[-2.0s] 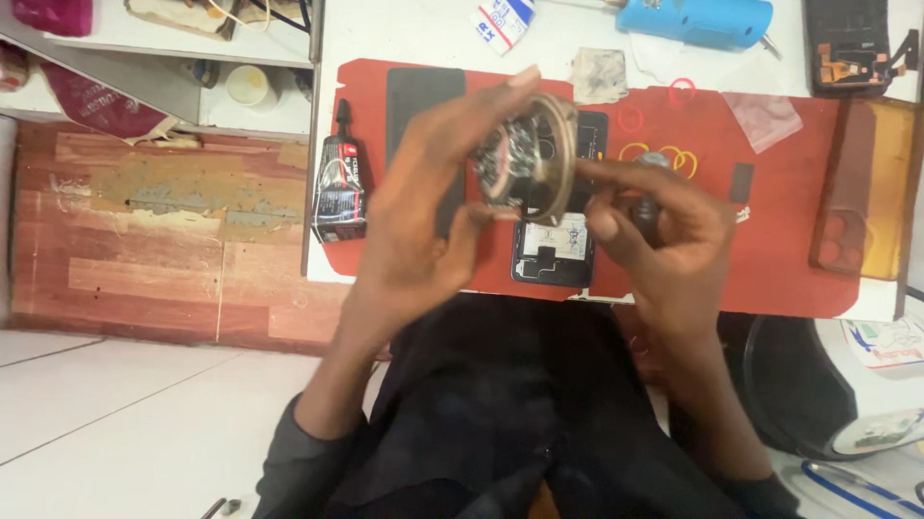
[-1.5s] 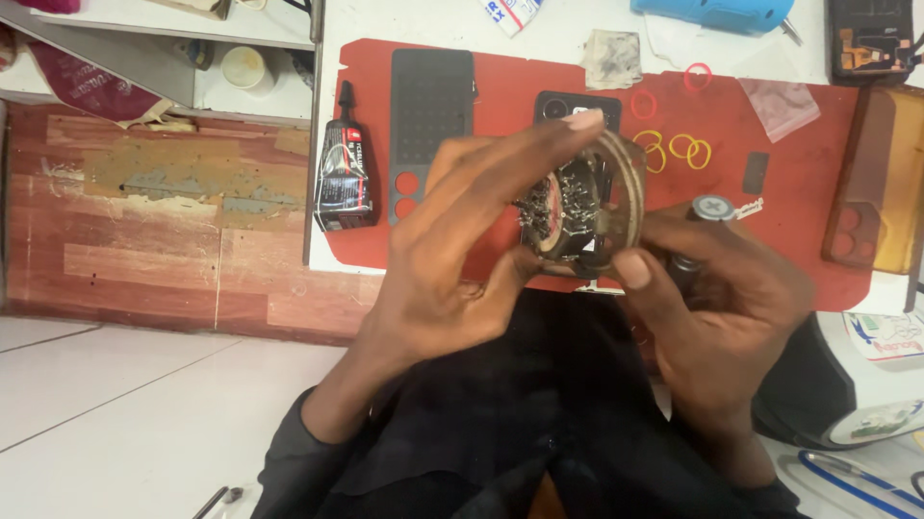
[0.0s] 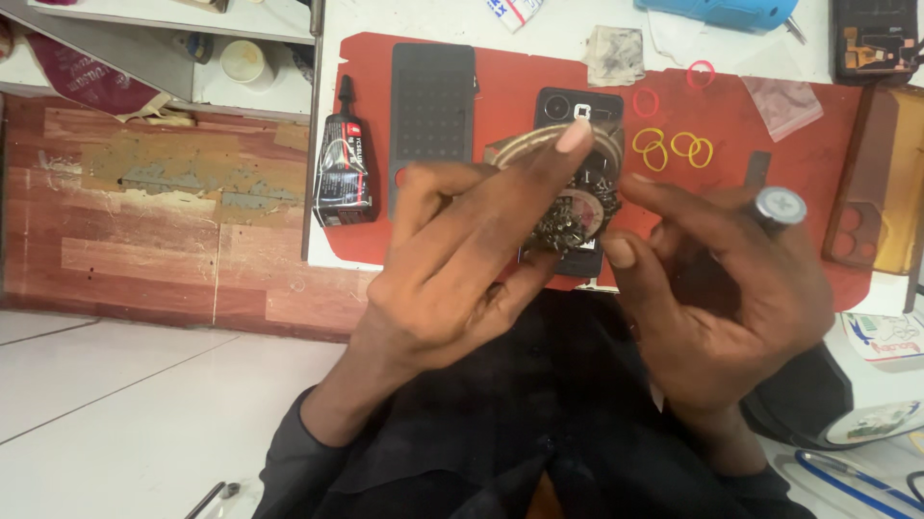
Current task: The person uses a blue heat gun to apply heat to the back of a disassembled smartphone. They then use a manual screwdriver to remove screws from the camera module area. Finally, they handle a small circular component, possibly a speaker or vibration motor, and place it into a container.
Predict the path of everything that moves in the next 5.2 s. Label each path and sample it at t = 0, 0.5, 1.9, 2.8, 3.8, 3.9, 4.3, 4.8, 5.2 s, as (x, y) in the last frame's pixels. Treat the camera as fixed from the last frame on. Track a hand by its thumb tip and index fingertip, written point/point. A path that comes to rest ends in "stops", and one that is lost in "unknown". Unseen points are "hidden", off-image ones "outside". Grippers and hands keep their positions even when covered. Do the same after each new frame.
round speaker magnet covered in screws: (569, 196) (569, 231) (566, 221) (533, 246) (423, 171) (447, 194) (503, 261) (496, 245) (493, 232)
gray precision screwdriver: (754, 235) (768, 230) (743, 188) (756, 164) (610, 142) (647, 154) (687, 199) (682, 190) (669, 190)
left hand: (551, 240)/(558, 149) (574, 276)/(543, 186) (555, 256)/(563, 208) (561, 294)/(502, 162) (463, 216)/(389, 95) (480, 242)/(419, 118) (515, 315)/(480, 179) (524, 290)/(487, 180) (516, 279)/(477, 169)
right hand: (603, 228)/(647, 195) (628, 233)/(658, 202) (640, 218)/(650, 222) (671, 191)/(665, 203) (544, 165)/(542, 152) (561, 166)/(561, 154) (581, 247)/(592, 223) (579, 235)/(588, 210) (565, 232)/(577, 211)

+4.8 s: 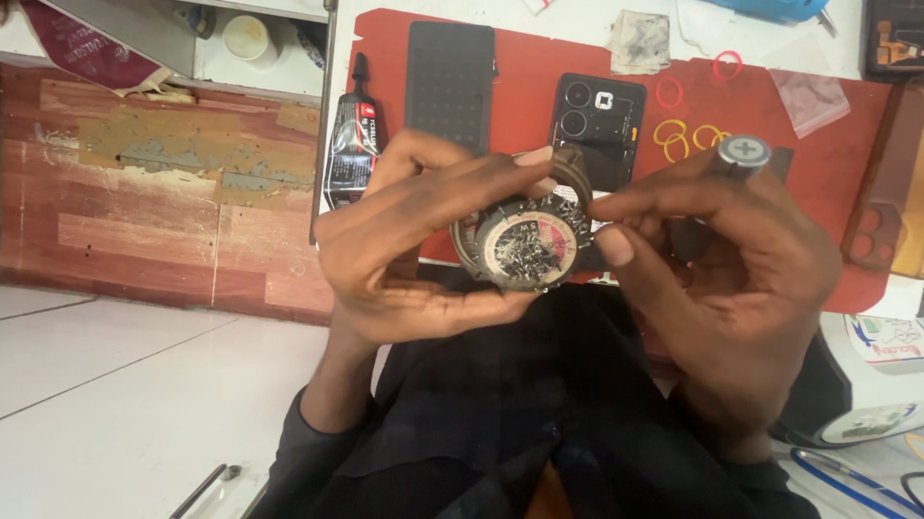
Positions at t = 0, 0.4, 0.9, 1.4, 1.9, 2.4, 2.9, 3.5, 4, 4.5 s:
round speaker magnet covered in screws: (523, 235) (518, 221) (516, 212) (518, 201) (520, 206) (533, 214) (542, 225) (533, 210) stops
gray precision screwdriver: (719, 185) (705, 184) (716, 174) (680, 160) (692, 170) (715, 184) (645, 178) (603, 216) (599, 224) (703, 171)
left hand: (547, 283)/(519, 167) (537, 270)/(507, 154) (542, 258)/(510, 143) (542, 244)/(515, 150) (548, 243)/(518, 135) (554, 253)/(536, 148) (567, 255)/(550, 151) (576, 266)/(518, 123) (569, 261)/(537, 136) (567, 245)/(520, 121)
right hand: (606, 227)/(617, 202) (592, 224)/(606, 203) (593, 210)/(611, 187) (575, 188)/(591, 166) (595, 187)/(602, 160) (587, 198)/(608, 170) (580, 210)/(584, 147) (612, 180)/(569, 213) (609, 179)/(562, 191) (631, 189)/(621, 170)

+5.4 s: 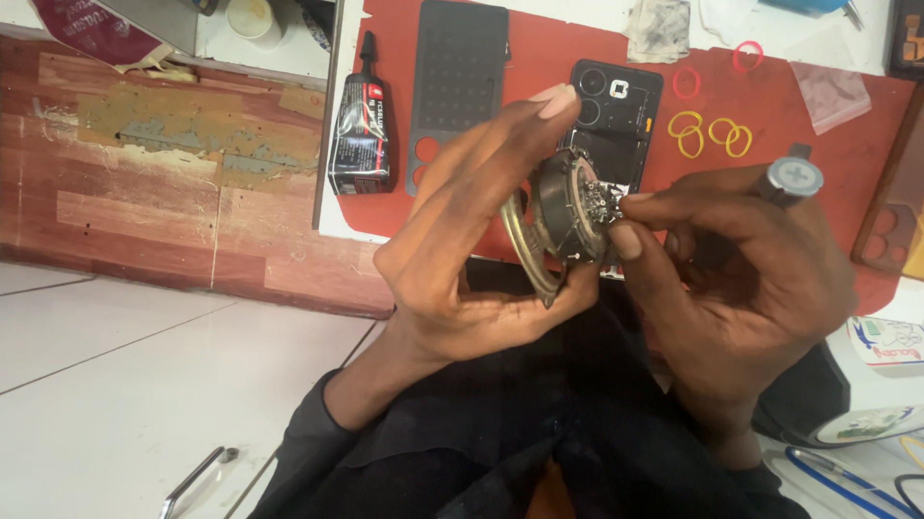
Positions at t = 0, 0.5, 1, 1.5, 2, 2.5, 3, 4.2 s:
round speaker magnet covered in screws: (560, 211) (560, 211) (554, 209) (531, 194) (531, 201) (526, 184) (482, 160) (502, 149)
gray precision screwdriver: (768, 199) (758, 191) (765, 162) (580, 127) (710, 167) (755, 133) (647, 122) (695, 137)
left hand: (591, 246)/(551, 114) (590, 249)/(550, 114) (587, 245)/(538, 112) (559, 224)/(516, 116) (559, 218)/(522, 121) (553, 214)/(510, 105) (532, 204)/(445, 76) (548, 203)/(481, 77)
right hand: (615, 218)/(649, 208) (625, 211)/(653, 197) (682, 208)/(686, 204) (558, 189)/(551, 137) (588, 198)/(613, 181) (666, 165)/(671, 173) (599, 130)/(589, 155) (578, 134)/(592, 149)

